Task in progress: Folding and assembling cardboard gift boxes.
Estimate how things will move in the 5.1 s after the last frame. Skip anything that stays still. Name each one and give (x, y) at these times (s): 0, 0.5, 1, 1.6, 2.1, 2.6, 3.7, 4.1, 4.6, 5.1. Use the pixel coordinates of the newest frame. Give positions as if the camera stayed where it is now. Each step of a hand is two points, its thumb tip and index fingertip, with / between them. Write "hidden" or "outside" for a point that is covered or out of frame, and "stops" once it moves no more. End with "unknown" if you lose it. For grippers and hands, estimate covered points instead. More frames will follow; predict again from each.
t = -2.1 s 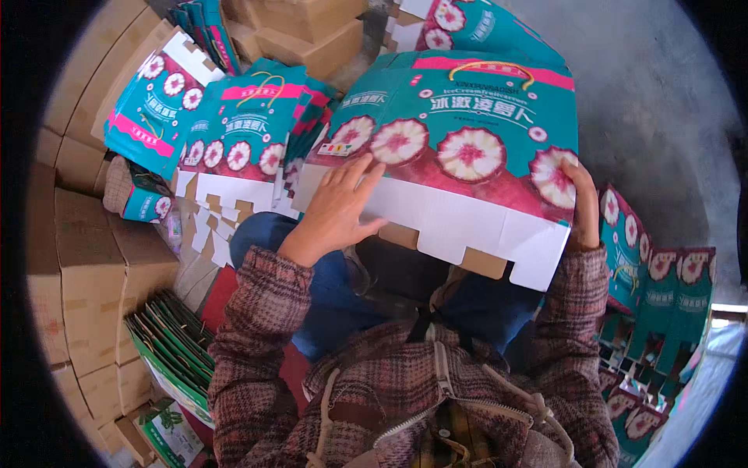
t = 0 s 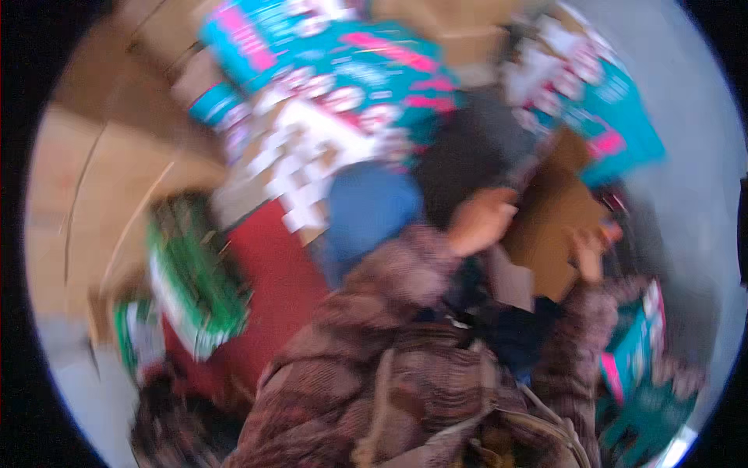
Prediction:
teal and pink cardboard gift box: (549, 222) (555, 221) (557, 222) (554, 226) (554, 225) (544, 225) (519, 201) (521, 203) (512, 213) (524, 231)
left hand: (500, 206)/(500, 191) (489, 229)/(528, 214) (490, 244)/(531, 220) (501, 272)/(527, 229) (507, 271)/(517, 244) (517, 301)/(534, 271) (496, 250)/(501, 218) (497, 252)/(503, 219) (426, 170)/(445, 181) (438, 198)/(445, 191)
right hand: (568, 227)/(568, 223) (593, 203)/(590, 208) (591, 201)/(594, 200) (602, 179)/(616, 160) (598, 194)/(600, 174) (593, 199)/(587, 193) (550, 236)/(555, 203) (550, 239)/(559, 206) (600, 198)/(586, 197) (609, 207)/(593, 203)

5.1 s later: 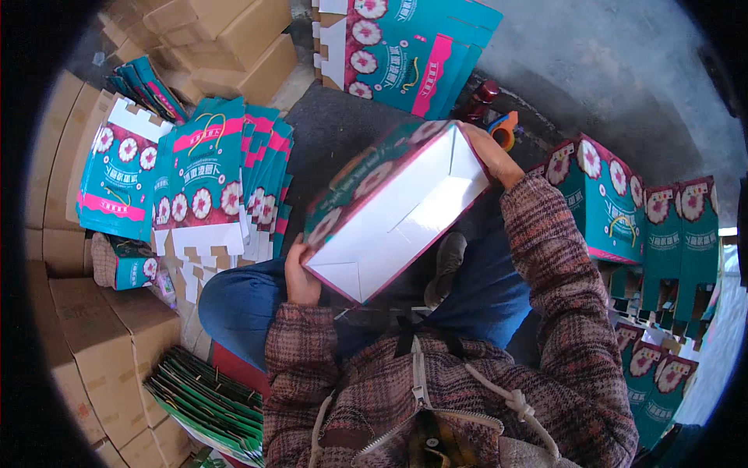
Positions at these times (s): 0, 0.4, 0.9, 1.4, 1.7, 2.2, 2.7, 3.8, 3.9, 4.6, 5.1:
teal and pink cardboard gift box: (392, 208) (371, 166) (401, 196) (392, 197) (392, 198) (394, 202) (397, 206) (396, 185) (394, 177) (620, 200) (625, 192)
left hand: (301, 242)/(306, 229) (275, 224)/(294, 213) (300, 227)/(317, 217) (340, 223)/(337, 220) (352, 225)/(327, 213) (314, 236)/(325, 230) (356, 239)/(333, 215) (341, 225)/(337, 219) (338, 225)/(332, 216) (584, 247)/(597, 208) (584, 254)/(601, 219)
right hand: (459, 117)/(446, 124) (471, 125)/(454, 134) (463, 158)/(450, 151) (427, 165)/(432, 156) (432, 120)/(435, 131) (442, 163)/(456, 136) (446, 161)/(457, 138) (447, 163)/(460, 142) (448, 155)/(463, 135) (644, 272)/(649, 266) (597, 283)/(601, 284)

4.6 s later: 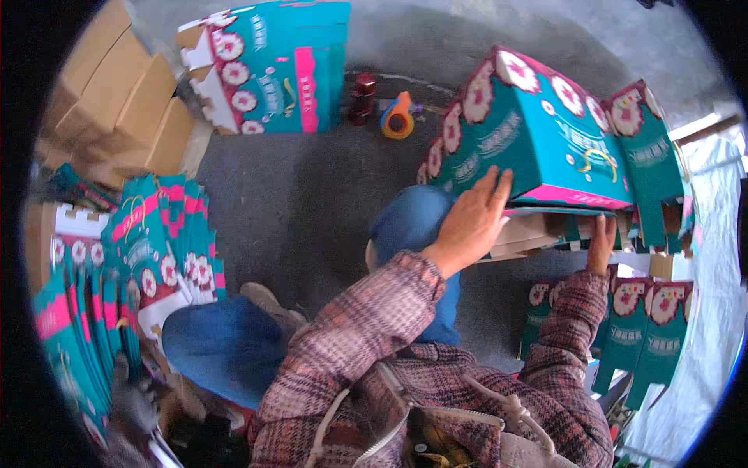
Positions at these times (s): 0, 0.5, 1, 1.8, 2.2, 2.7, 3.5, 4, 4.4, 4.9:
teal and pink cardboard gift box: hidden (101, 286) (101, 286) (108, 281) (100, 287) (104, 300) (107, 264) (104, 255) (102, 259) (94, 266)
left hand: (505, 214)/(505, 167) (508, 222)/(514, 178) (179, 314)/(167, 306) (179, 277)/(155, 273) (182, 282)/(155, 278) (155, 343)/(156, 346) (136, 299)/(140, 291) (135, 288)/(143, 284) (144, 289)/(148, 291) (138, 292)/(145, 291)
right hand: (603, 214)/(608, 205) (555, 239)/(560, 238) (467, 241)/(463, 237) (258, 193)/(249, 189) (174, 209)/(165, 203) (152, 240)/(135, 226) (156, 196)/(145, 180) (156, 204)/(144, 191) (161, 243)/(165, 245) (135, 255)/(146, 257)

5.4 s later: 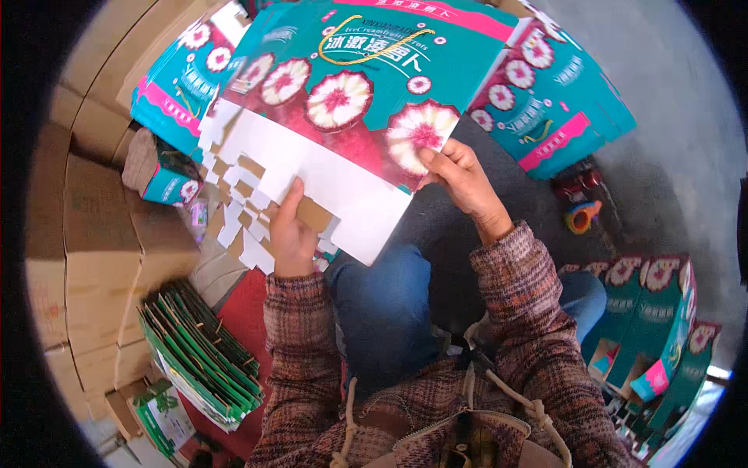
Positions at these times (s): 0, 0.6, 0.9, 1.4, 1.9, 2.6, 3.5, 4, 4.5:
teal and pink cardboard gift box: (356, 105) (493, 176) (520, 210) (515, 240) (535, 247) (519, 222) (518, 224) (537, 224) (536, 233)
left hand: (294, 178)/(300, 161) (406, 237)/(403, 191) (407, 244)/(394, 194) (436, 270)/(467, 236) (536, 240)/(532, 230) (474, 204)/(469, 205) (443, 196)/(446, 191) (443, 198)/(451, 188) (442, 200)/(444, 192)
right hand: (423, 145)/(408, 144) (541, 252)/(529, 221) (560, 279)/(552, 250) (583, 268)/(566, 256) (540, 274)/(569, 221) (594, 199)/(587, 200) (600, 204)/(593, 203) (620, 247)/(614, 237) (622, 241)/(615, 233)

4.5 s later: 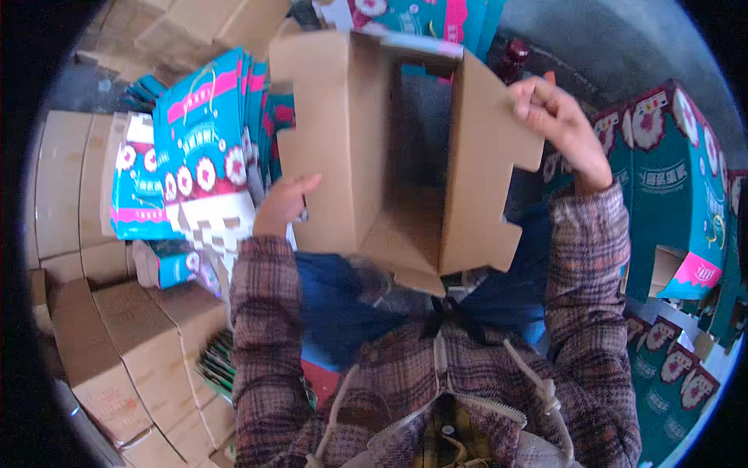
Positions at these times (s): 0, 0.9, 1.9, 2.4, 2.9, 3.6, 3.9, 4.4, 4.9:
teal and pink cardboard gift box: (407, 158) (409, 159) (429, 188) (431, 188) (437, 171) (438, 156) (440, 169) (383, 185) (390, 177)
left hand: (315, 178)/(323, 167) (336, 182)/(345, 175) (332, 193)/(345, 178) (333, 195)/(347, 179) (385, 195)/(403, 139) (402, 183)/(419, 126) (403, 176)/(415, 119) (381, 206)/(350, 155) (399, 199)/(400, 159)
right hand: (518, 105)/(509, 99) (508, 102)/(501, 79) (516, 90)/(504, 68) (521, 85)/(506, 70) (478, 62)/(475, 59) (401, 251)/(414, 218) (429, 249)/(435, 225) (445, 293)/(435, 291) (462, 294)/(451, 287)

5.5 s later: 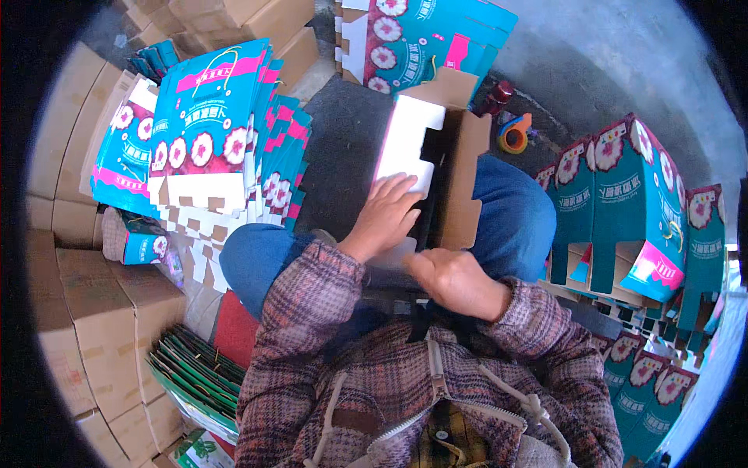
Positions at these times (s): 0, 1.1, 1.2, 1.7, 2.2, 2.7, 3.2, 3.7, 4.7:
teal and pink cardboard gift box: (430, 175) (452, 170) (452, 171) (424, 168) (386, 167) (404, 166) (408, 170) (409, 177) (400, 141)
left hand: (415, 210)/(418, 188) (445, 264)/(446, 217) (450, 266)/(450, 219) (421, 257)/(427, 224) (357, 239)/(352, 225) (396, 220)/(372, 195) (416, 226)/(399, 193) (382, 219)/(363, 192) (311, 214)/(319, 203)
right hand: (420, 279)/(412, 266) (453, 207)/(456, 199) (461, 178)/(463, 173) (453, 112)/(456, 110) (431, 130)/(428, 125) (466, 139)/(471, 119) (453, 175)/(432, 144) (454, 157)/(447, 130) (499, 101)/(486, 100)

